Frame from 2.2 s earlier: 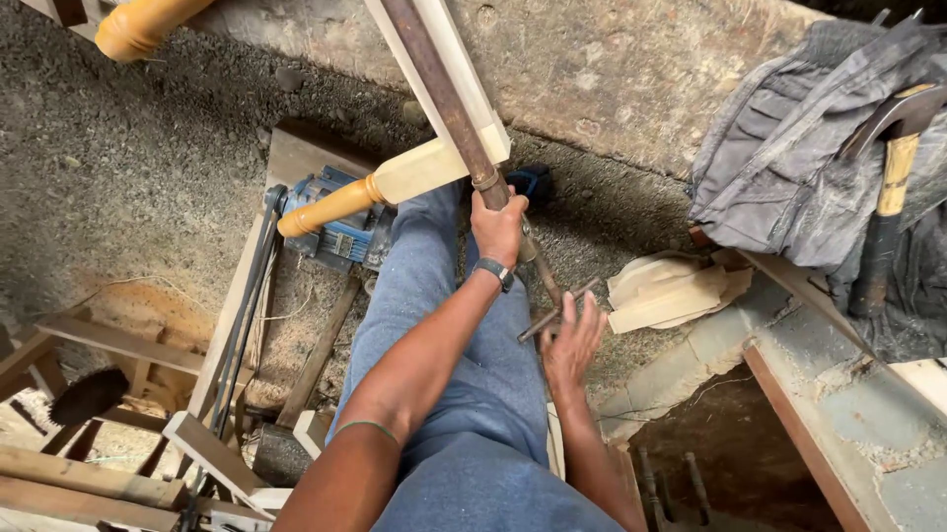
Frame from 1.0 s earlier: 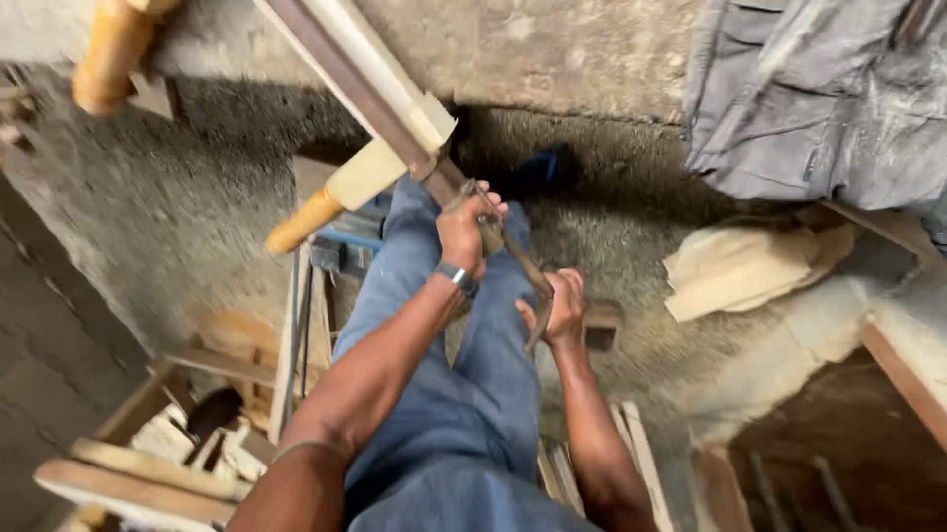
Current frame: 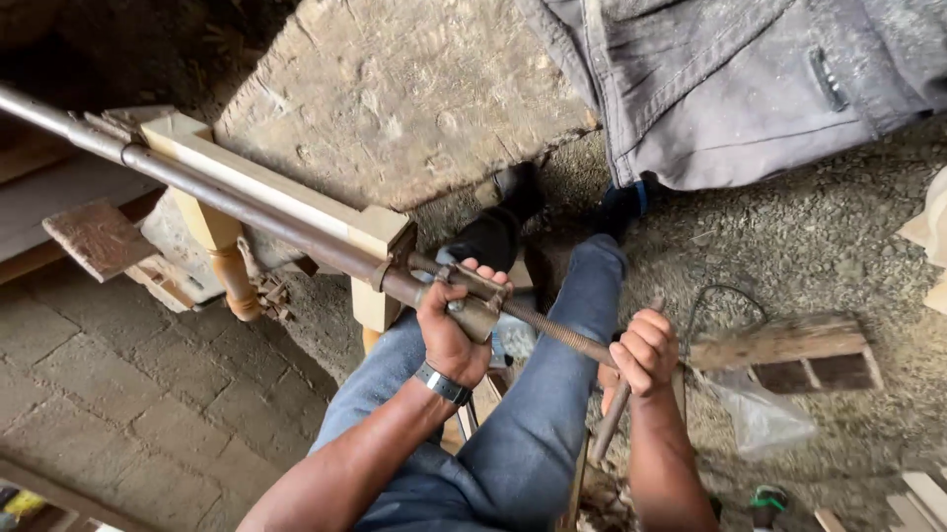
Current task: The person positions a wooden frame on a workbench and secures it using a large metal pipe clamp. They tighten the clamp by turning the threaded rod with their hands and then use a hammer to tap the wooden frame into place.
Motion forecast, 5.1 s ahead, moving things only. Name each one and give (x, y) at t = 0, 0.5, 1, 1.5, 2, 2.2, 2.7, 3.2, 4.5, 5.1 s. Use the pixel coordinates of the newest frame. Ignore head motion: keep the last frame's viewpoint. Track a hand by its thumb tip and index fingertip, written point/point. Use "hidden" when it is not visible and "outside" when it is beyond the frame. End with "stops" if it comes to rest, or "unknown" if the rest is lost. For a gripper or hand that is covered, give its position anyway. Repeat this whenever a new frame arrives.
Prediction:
long metal pipe clamp: (259, 216) (226, 213) (269, 196) (277, 213) (273, 226) (273, 226) (248, 195) (250, 190) (234, 122) (234, 122)
wooden frame with turned legs: (266, 192) (260, 194) (325, 176) (335, 190) (325, 211) (350, 199) (341, 172) (332, 184) (262, 181) (262, 181)
left hand: (464, 290)/(475, 259) (476, 286)/(477, 259) (499, 281)/(490, 260) (467, 288)/(474, 276) (350, 337)/(322, 315) (383, 343)/(360, 315) (393, 339)/(368, 309) (376, 335)/(368, 298) (402, 353)/(388, 334) (679, 455)/(674, 438)
right hand: (607, 351)/(613, 348) (652, 358)/(605, 358) (652, 320)/(601, 364) (610, 347)/(591, 369) (598, 384)/(628, 371) (539, 357)/(561, 344) (418, 325)/(453, 307) (461, 362)/(503, 353) outside unknown

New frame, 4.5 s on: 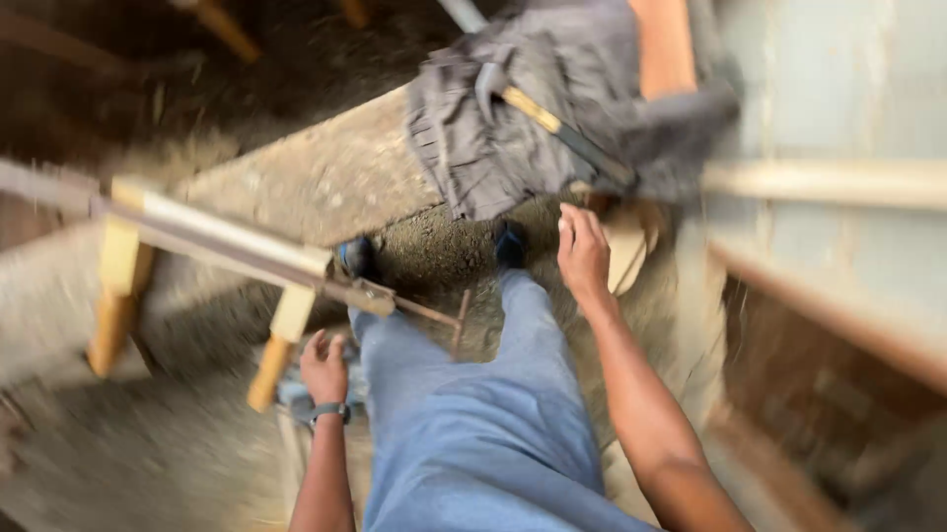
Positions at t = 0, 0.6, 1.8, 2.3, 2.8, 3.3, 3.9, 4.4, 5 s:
claw hammer: (555, 127) (541, 71) hidden hidden hidden (423, 156) (399, 154) (421, 141) (358, 160)
wooden box with compartments: (530, 368) (530, 368) (530, 368) (522, 369) (535, 358) (476, 441) (15, 384) (25, 340) (36, 336)
clear plastic bag of nails: (529, 408) (529, 408) (529, 408) (529, 408) (509, 400) (400, 469) outside outside outside
left hand: (342, 340)/(324, 336) (496, 381)/(492, 382) (552, 352)/(558, 344) (527, 344)/(525, 355) (538, 341)/(541, 343) (487, 422)/(479, 426) (46, 381)/(57, 379) (35, 342)/(36, 342) outside
right hand: (562, 226)/(562, 209) (561, 90)/(579, 63) unknown

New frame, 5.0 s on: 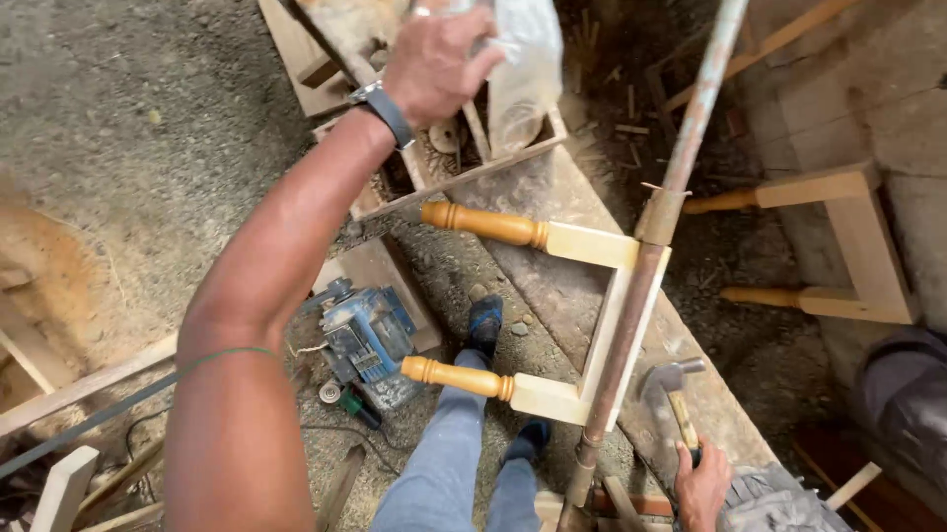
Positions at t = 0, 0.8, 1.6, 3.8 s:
claw hammer: (685, 429) hidden hidden (571, 376)
clear plastic bag of nails: (521, 66) (480, 113) (476, 125) (373, 101)
left hand: (503, 60)/(486, 58) (510, 207)/(521, 202) (511, 159)/(482, 147) (393, 51)/(413, 72)
right hand: (678, 447)/(697, 438) (546, 111)/(550, 96) (537, 111)/(546, 119) (499, 23)/(490, 58)

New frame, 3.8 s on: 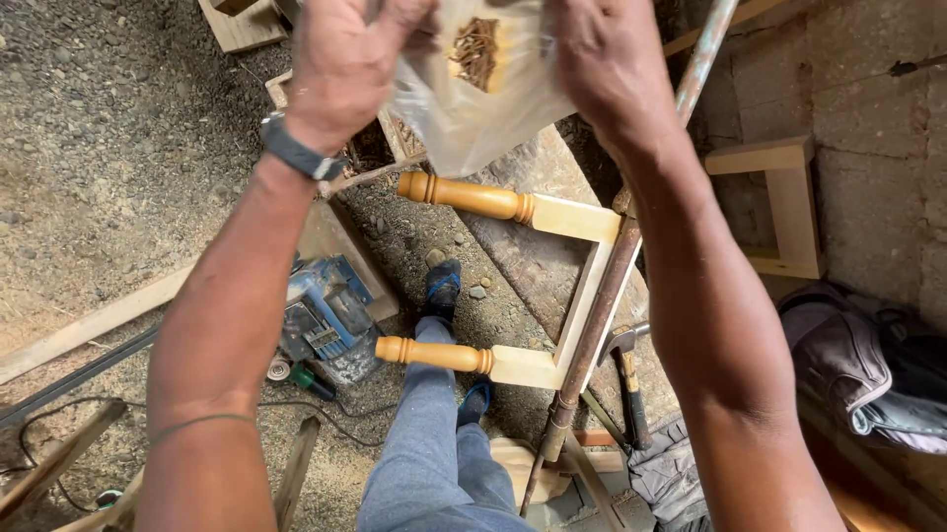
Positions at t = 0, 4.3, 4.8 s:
claw hammer: (630, 384) (662, 309) (672, 319)
left hand: outside/(438, 19) (616, 240)/(619, 236) (615, 237)/(612, 236)
right hand: outside/(541, 9) (638, 354)/(637, 357) (646, 359)/(644, 364)

